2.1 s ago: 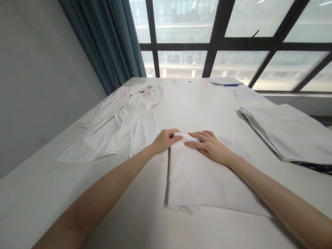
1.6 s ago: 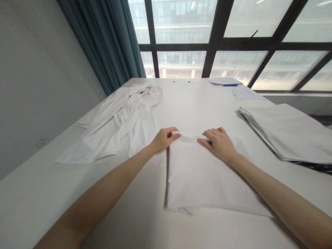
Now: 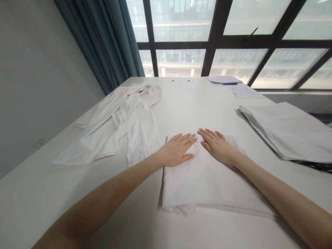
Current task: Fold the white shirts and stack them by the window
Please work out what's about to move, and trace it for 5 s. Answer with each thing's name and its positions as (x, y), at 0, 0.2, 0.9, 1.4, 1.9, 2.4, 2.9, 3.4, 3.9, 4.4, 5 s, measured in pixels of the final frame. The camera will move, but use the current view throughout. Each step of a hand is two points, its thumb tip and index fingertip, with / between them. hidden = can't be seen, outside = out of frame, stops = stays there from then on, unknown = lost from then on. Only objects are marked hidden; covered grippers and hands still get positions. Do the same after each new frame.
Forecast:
folded white shirt: (206, 170) (204, 158) (201, 153) stops
left hand: (193, 155)/(198, 141) (191, 147)/(195, 134) (193, 152)/(192, 136) (189, 187)/(189, 152) (189, 192)/(188, 153) (188, 191)/(188, 154) (191, 175)/(189, 149) (192, 151)/(190, 133) (179, 147)/(176, 131) unknown
right hand: (203, 141)/(197, 132) (198, 136)/(194, 126) (213, 157)/(207, 142) (220, 158)/(215, 142) (215, 150)/(208, 140) (200, 142)/(196, 131) (218, 139)/(215, 128) unknown

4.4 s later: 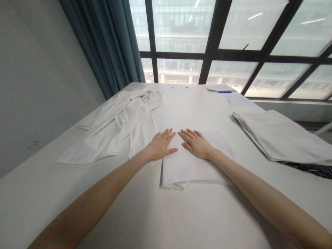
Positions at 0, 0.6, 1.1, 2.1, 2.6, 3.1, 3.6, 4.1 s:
right hand: (182, 144)/(178, 133) (207, 140)/(204, 130) (215, 137)/(211, 132) (190, 191)/(176, 167) (187, 182)/(175, 181) (191, 178)/(177, 184) (194, 177)/(181, 187) (193, 179)/(181, 187)

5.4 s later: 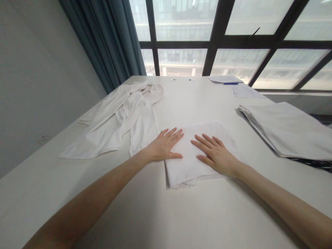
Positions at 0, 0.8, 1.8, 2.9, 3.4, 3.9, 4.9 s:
left hand: (182, 157)/(183, 135) (184, 183)/(200, 177) (185, 187)/(199, 178) (180, 181)/(183, 185) (181, 181)/(181, 188) (183, 187)/(196, 184) (185, 183)/(198, 180)
right hand: (198, 156)/(192, 142) (217, 153)/(211, 139) (222, 158)/(216, 145) (236, 173)/(236, 176) (232, 170)/(233, 175) (226, 172)/(217, 155) (213, 159)/(204, 153)

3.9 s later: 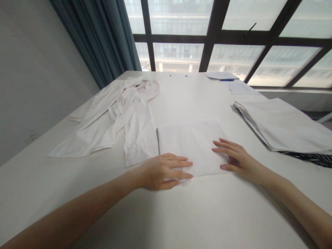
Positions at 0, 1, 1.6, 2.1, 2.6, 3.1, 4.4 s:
folded white shirt: (193, 149) (193, 149) (197, 149) (197, 149) (198, 148) (197, 151) (201, 175)
left hand: (178, 182)/(191, 180) (180, 179)/(193, 175) (180, 179)/(194, 177) (182, 164)/(189, 152) (187, 138)/(186, 124) (164, 128)/(161, 124) (179, 136)/(179, 135)
right hand: (220, 167)/(212, 150) (208, 154)/(199, 149) (202, 130)/(198, 123) (205, 129)/(202, 121) (205, 129)/(202, 120) (208, 131)/(206, 122) (190, 141)/(189, 137)

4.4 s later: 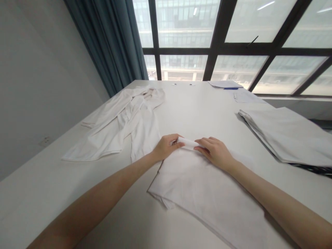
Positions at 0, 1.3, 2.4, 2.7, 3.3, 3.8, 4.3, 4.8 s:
folded white shirt: (207, 185) (220, 167) (200, 168) (200, 168) (200, 170) (199, 168) (195, 161) (199, 158)
left hand: (185, 143)/(185, 142) (183, 141)/(181, 141) (168, 132)/(168, 132) (169, 130)/(168, 127) (170, 133)/(176, 127) (180, 144)/(182, 134) (177, 138)/(179, 130) (171, 133)/(175, 128)
right hand: (195, 149)/(194, 145) (226, 118)/(225, 118) (213, 135)/(216, 130) (213, 135)/(212, 128) (216, 134)/(212, 129) (198, 145)/(196, 134) (185, 185)/(179, 160) (194, 199)/(179, 176)

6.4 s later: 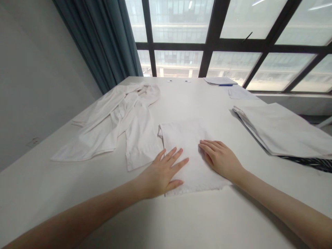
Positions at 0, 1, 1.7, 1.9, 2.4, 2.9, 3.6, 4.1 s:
left hand: (183, 182)/(189, 161) (165, 175)/(179, 175) (164, 170)/(166, 176) (164, 168)/(165, 177) (173, 197)/(182, 187) (171, 182)/(173, 187) (172, 184)/(176, 185) (172, 181)/(172, 188)
right hand: (204, 152)/(196, 147) (223, 152)/(214, 146) (218, 162)/(209, 160) (215, 171)/(203, 166) (212, 188)/(198, 165) (211, 189)/(197, 173) (216, 179)/(202, 175) (217, 184)/(214, 187)

